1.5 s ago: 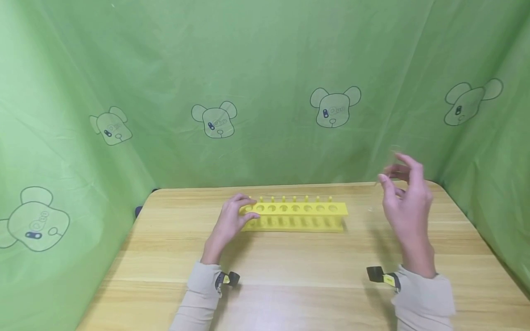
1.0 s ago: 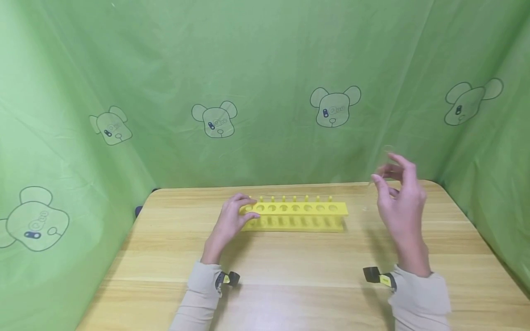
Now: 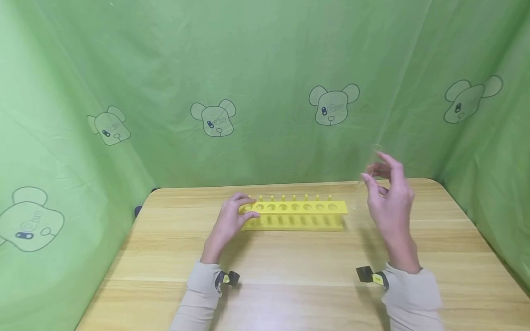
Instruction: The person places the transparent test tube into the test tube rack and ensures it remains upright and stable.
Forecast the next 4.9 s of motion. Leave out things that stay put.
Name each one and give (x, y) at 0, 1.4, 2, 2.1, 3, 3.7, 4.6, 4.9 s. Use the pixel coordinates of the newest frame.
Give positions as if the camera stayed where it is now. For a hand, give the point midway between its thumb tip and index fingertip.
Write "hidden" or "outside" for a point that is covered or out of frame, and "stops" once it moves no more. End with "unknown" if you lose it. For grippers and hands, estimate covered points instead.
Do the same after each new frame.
transparent test tube: (366, 177) (356, 179) (351, 179) (351, 179) (344, 180) (340, 180) (336, 179) (333, 178)
right hand: (382, 165) (372, 165) (367, 166) (366, 167) (359, 168) (355, 168) (350, 167) (347, 167)

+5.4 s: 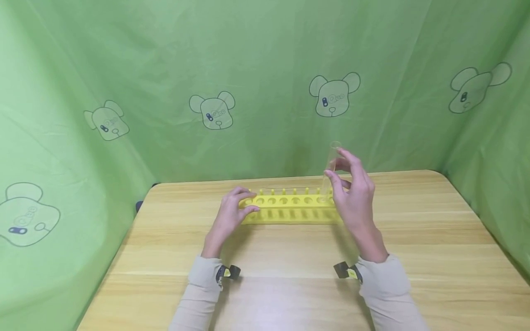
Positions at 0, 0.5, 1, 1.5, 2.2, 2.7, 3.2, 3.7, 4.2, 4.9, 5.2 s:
transparent test tube: (329, 171) (327, 172) (325, 172) (321, 174) (316, 171) (314, 171) (309, 171) (305, 170) (301, 170) stops
right hand: (345, 162) (342, 162) (338, 162) (335, 163) (330, 160) (327, 161) (323, 160) (319, 159) (314, 159) stops

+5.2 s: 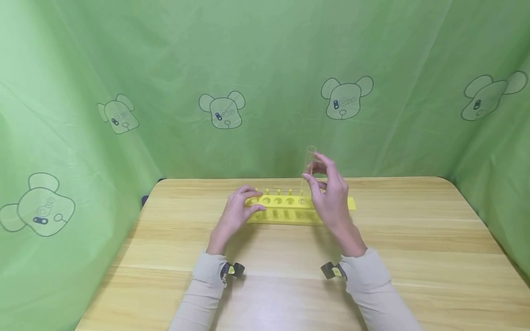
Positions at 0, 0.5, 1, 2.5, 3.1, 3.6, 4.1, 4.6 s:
transparent test tube: (307, 175) (306, 176) (306, 178) (306, 183) (306, 185) (305, 186) stops
right hand: (321, 164) (320, 166) (320, 168) (319, 171) (319, 173) (318, 175) stops

